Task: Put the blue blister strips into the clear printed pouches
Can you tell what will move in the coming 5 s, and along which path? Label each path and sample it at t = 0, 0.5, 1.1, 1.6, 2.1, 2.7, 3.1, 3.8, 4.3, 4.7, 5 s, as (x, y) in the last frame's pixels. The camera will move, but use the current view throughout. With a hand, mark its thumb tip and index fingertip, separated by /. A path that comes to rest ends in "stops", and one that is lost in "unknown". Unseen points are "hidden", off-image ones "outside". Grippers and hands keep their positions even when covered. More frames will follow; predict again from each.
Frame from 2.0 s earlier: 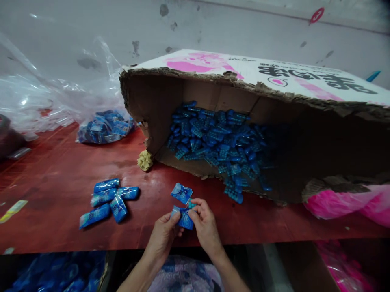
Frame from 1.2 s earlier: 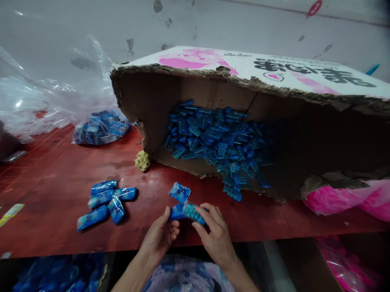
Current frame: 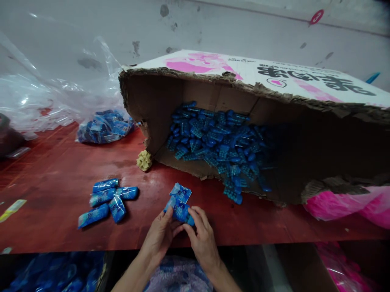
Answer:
blue printed pouch: (177, 210) (180, 220) (182, 219) (137, 201) stops
blue printed pouch: hidden hidden hidden (179, 192) (182, 202) (175, 209) (179, 211) (183, 213) (179, 210) stops
blue blister strip: hidden hidden hidden hidden hidden hidden hidden (231, 193) (204, 205) (196, 217) (197, 217)
left hand: (176, 208)/(178, 209) (181, 220)/(188, 212) (184, 218)/(189, 216) (142, 206)/(150, 200) (179, 206)/(178, 207) (180, 210)/(178, 211) (182, 210)/(182, 210) (185, 212)/(183, 219) (178, 208)/(179, 215) stops
right hand: (188, 225)/(187, 210) (184, 237)/(191, 198) (189, 231)/(188, 202) (188, 197)/(184, 196) (191, 202)/(186, 202) (188, 209)/(183, 209) (186, 210)/(182, 213) (228, 197)/(228, 195) (204, 211)/(204, 204) (196, 225)/(192, 215) (199, 225)/(193, 216)

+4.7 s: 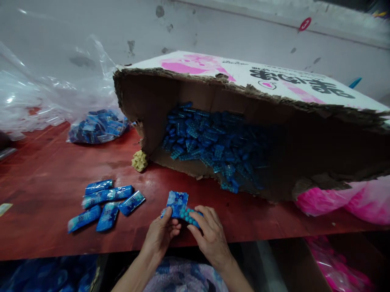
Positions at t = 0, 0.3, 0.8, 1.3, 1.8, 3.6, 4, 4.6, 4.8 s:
blue printed pouch: (173, 212) (173, 212) (172, 216) (174, 219) (177, 220) (118, 195) stops
blue blister strip: (191, 217) (192, 217) (191, 220) (185, 223) hidden hidden hidden hidden hidden
blue printed pouch: hidden hidden hidden hidden hidden (177, 198) (178, 202) (176, 206) (176, 204)
left hand: (173, 208)/(174, 215) (172, 208)/(174, 216) (174, 211)/(175, 213) (175, 211)/(177, 210) (178, 218)/(186, 214) (170, 204)/(170, 205) (177, 202)/(177, 207) stops
right hand: (192, 225)/(188, 214) (194, 224)/(189, 215) (191, 226)/(187, 214) (189, 226)/(183, 214) (178, 248)/(188, 201) (188, 197)/(183, 202) (183, 203)/(184, 195) (180, 204)/(179, 211) (181, 203)/(178, 211)

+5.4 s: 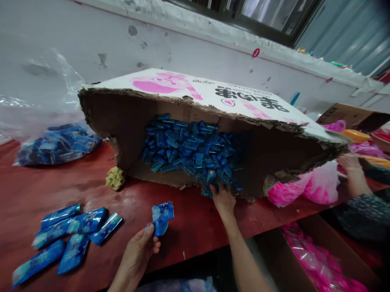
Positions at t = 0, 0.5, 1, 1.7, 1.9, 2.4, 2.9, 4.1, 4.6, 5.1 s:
blue printed pouch: (106, 229) (106, 229) (106, 229) (106, 229) (106, 229) (106, 229) (106, 229) (103, 235) (101, 242) (67, 241)
blue printed pouch: (89, 221) (89, 221) (89, 221) (89, 221) (89, 221) (89, 221) (89, 221) (68, 219) (59, 205) (59, 205)
blue printed pouch: (160, 226) (157, 223) (155, 224) (149, 228) (149, 227) (151, 232) (156, 238) (63, 242) (59, 236) (36, 235)
blue blister strip: (213, 182) (190, 197) (173, 225) (166, 231) (166, 231) (168, 236) hidden hidden hidden hidden
blue blister strip: (207, 191) (188, 220) stops
filled blue printed pouch: (74, 253) (74, 253) (74, 253) (74, 253) (74, 253) (74, 253) (74, 253) hidden (49, 273) (32, 270)
filled blue printed pouch: (38, 263) (38, 263) (38, 263) (38, 263) (38, 263) (38, 263) (38, 263) (38, 263) (29, 267) outside
left hand: (159, 226)/(156, 230) (151, 222)/(153, 229) (151, 222)/(152, 230) (149, 224)/(149, 226) (148, 224)/(147, 225) (154, 224)/(153, 224) (158, 236)/(165, 223) (76, 231)/(79, 230) (107, 236)/(93, 221) (146, 226)/(142, 217)
right hand: (213, 186)/(216, 182) (195, 200)/(193, 193) (180, 228)/(174, 221) (175, 236)/(166, 230) (175, 236)/(165, 230) (168, 240)/(164, 226) (159, 267)/(165, 216) (170, 209)/(168, 211) (170, 210)/(170, 209) (168, 216)/(165, 219)

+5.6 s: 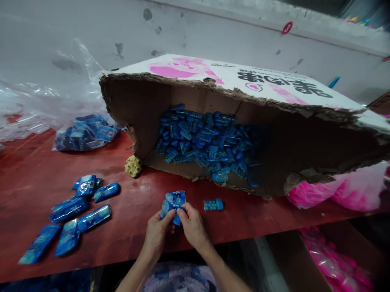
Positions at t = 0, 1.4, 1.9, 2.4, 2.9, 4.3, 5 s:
blue blister strip: (213, 205) (193, 215) (194, 214) (196, 216) (189, 221) (180, 233) hidden
blue printed pouch: (171, 213) (169, 216) (170, 214) (171, 218) (170, 218) (171, 224) (174, 219)
left hand: (176, 211)/(174, 214) (168, 212)/(169, 224) (168, 214)/(171, 220) (166, 213)/(168, 219) (166, 213)/(169, 215) (169, 215)/(172, 210) (172, 214)/(176, 209)
right hand: (180, 209)/(178, 215) (192, 214)/(189, 207) (193, 211)/(190, 205) (194, 214)/(191, 207) (186, 220)/(183, 213) (179, 236)/(176, 212) (179, 231)/(180, 209)

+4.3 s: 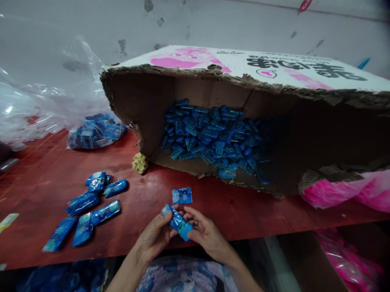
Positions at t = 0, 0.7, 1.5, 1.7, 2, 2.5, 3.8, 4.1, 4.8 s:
blue printed pouch: (177, 221) (180, 216) (176, 215) (127, 207) (133, 187) stops
blue printed pouch: hidden hidden hidden (181, 195) (181, 195) (180, 197) (182, 202) (182, 204) (183, 211)
blue blister strip: hidden hidden hidden hidden (228, 172) (228, 172) (228, 172) (228, 172) (221, 177)
left hand: (175, 212)/(178, 207) (178, 211)/(182, 206) (173, 211)/(177, 210) (116, 209)/(133, 200) (134, 211)/(141, 205) (178, 204)/(176, 203) unknown
right hand: (186, 233)/(182, 210) (185, 228)/(186, 206) (179, 228)/(182, 204) (185, 211)/(183, 201) (192, 195)/(188, 196) (190, 198)/(189, 198) (186, 202)/(185, 206) (191, 202)/(189, 210) (219, 181)/(222, 171)

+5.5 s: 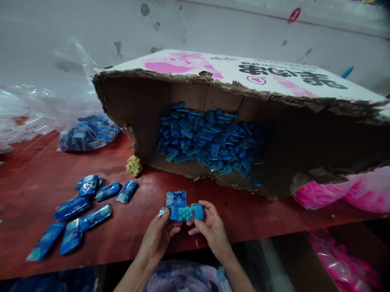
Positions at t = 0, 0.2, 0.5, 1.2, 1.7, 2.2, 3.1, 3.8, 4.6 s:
blue printed pouch: (172, 213) (171, 214) (171, 214) (177, 223) (177, 220) (119, 212) stops
blue printed pouch: hidden hidden hidden hidden (177, 200) (177, 200) (177, 200) (177, 203) (178, 215)
left hand: (173, 209)/(175, 213) (171, 210)/(173, 214) (169, 211)/(169, 212) (174, 223)/(184, 215) (178, 222)/(183, 222) (152, 217)/(154, 214) (169, 201)/(173, 200) (166, 207)/(173, 202) (178, 210)/(179, 212)
right hand: (196, 218)/(200, 203) (196, 219)/(200, 206) (190, 222)/(196, 210) (182, 247)/(188, 204) (186, 237)/(182, 209) (187, 222)/(181, 214) (189, 220)/(182, 215) (184, 203)/(181, 206) (184, 207)/(183, 214)

